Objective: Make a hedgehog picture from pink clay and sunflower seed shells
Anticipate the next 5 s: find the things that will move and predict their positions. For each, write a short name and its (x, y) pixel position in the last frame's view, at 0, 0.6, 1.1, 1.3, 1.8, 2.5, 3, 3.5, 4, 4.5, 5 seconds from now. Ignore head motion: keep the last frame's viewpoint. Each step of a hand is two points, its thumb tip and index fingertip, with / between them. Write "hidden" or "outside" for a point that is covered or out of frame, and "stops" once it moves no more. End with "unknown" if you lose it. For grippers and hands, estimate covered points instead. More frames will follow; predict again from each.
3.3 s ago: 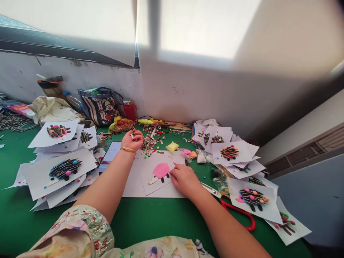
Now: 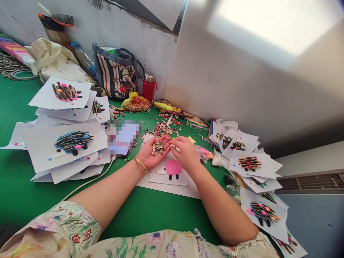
single sunflower seed shell: (171, 146) (172, 152) (170, 167) (169, 168) (168, 168) (169, 169) (169, 169) (169, 169) hidden hidden hidden
right hand: (172, 146)/(168, 144) (174, 154)/(174, 155) (175, 167)/(169, 166) (173, 169)/(167, 170) (170, 168)/(166, 168) (174, 158)/(169, 158) (159, 149)/(156, 149) (171, 151)/(166, 151) (172, 164)/(167, 166) (173, 166)/(167, 168) (165, 154)/(162, 153)

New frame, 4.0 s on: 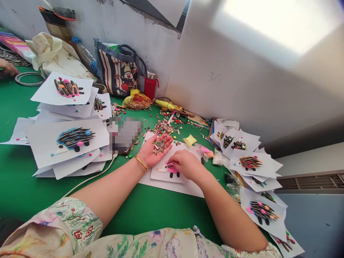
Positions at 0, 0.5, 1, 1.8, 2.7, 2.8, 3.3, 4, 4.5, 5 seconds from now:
right hand: (173, 162)/(168, 164) (174, 164)/(168, 166) (167, 152)/(163, 151) (176, 155)/(166, 155) (171, 160)/(168, 164) (172, 160)/(169, 164) (171, 160)/(169, 164) (162, 140)/(159, 142) (175, 146)/(171, 145) (182, 141)/(179, 140)

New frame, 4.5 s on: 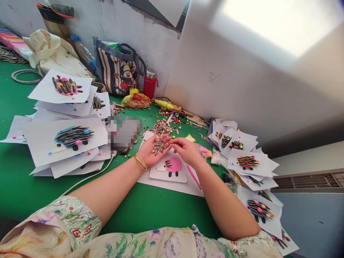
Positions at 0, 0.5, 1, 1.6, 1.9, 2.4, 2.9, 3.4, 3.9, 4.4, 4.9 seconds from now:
right hand: (174, 145)/(170, 145) (181, 141)/(178, 140) (183, 139)/(180, 137) (173, 158)/(169, 158) (171, 158)/(167, 159) (172, 158)/(169, 161) (173, 159)/(169, 163) (186, 148)/(185, 150) (180, 156)/(176, 154) (176, 160)/(174, 160) (177, 158)/(174, 159)

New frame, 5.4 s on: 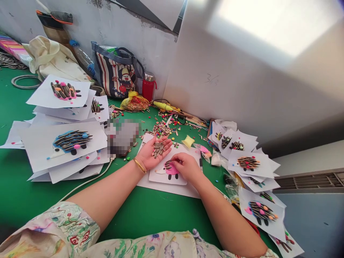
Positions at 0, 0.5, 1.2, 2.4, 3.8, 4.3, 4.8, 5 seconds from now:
right hand: (173, 162)/(170, 162) (173, 162)/(169, 162) (172, 162)/(169, 163) (177, 132)/(177, 131) (175, 165)/(172, 164) (174, 165)/(171, 165) (172, 164)/(169, 164) (172, 164)/(168, 164)

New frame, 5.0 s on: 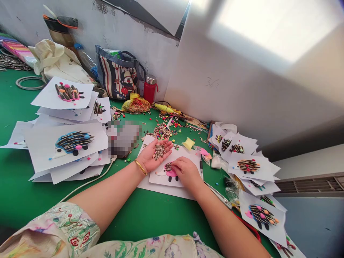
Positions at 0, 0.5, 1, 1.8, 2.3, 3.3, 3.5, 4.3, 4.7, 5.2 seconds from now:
right hand: (172, 166)/(169, 166) (181, 141)/(178, 141) (179, 133)/(176, 132) (178, 160)/(175, 161) (188, 158)/(182, 157) (179, 160)/(177, 161) (176, 163)/(174, 162) (177, 163)/(174, 164) (177, 164)/(170, 159) (181, 161)/(178, 162)

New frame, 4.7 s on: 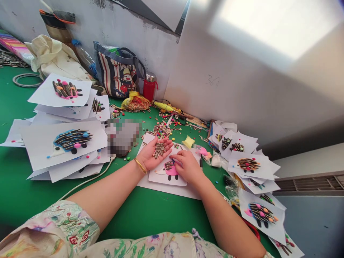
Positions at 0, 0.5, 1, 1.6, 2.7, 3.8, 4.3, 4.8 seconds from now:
right hand: (176, 162)/(170, 158) (181, 160)/(178, 161) (187, 151)/(187, 152) (186, 159)/(184, 159) (177, 163)/(174, 163) (176, 163)/(172, 162) (181, 133)/(179, 133) (180, 127)/(177, 126)

